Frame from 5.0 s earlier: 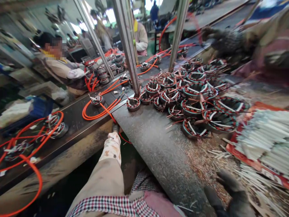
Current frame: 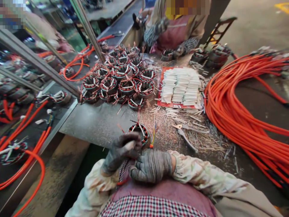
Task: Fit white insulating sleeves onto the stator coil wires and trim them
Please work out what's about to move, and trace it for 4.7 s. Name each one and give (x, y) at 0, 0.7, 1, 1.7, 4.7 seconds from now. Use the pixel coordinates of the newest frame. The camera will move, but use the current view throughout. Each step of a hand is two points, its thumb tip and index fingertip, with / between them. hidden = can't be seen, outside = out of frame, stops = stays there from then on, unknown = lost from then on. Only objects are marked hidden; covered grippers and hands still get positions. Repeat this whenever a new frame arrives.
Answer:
left hand: (137, 142)/(137, 138) (146, 129)/(148, 138) (150, 129)/(150, 136) (155, 138)/(154, 139) (160, 136)/(158, 143)
right hand: (133, 172)/(134, 169) (152, 110)/(151, 108) (160, 108)/(159, 99) (173, 121)/(175, 113) (165, 101)/(168, 92)

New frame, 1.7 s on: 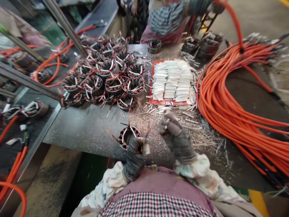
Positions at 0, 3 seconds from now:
left hand: (147, 142)/(146, 143) (152, 141)/(150, 148)
right hand: (165, 124)/(166, 115) (157, 99)/(159, 88)

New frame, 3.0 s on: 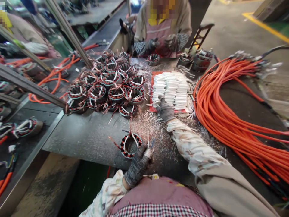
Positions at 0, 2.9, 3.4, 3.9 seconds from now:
white insulating sleeves: (148, 153) (144, 152) (144, 167) (137, 163)
left hand: (154, 148)/(152, 155) (145, 155)/(145, 152) (142, 161)/(146, 161) (143, 162)/(141, 163)
right hand: (157, 107)/(159, 97) (148, 162)/(150, 166) unknown

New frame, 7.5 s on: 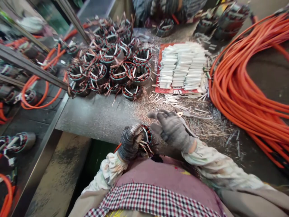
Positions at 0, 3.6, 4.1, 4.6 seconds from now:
copper-wound stator ring: (142, 135) (140, 126) (139, 128) (143, 130)
metal cutting pliers: (185, 122) hidden hidden (161, 123)
left hand: (140, 133)/(141, 124) (147, 124)/(150, 123) (152, 130)/(154, 130) (148, 119)/(150, 119)

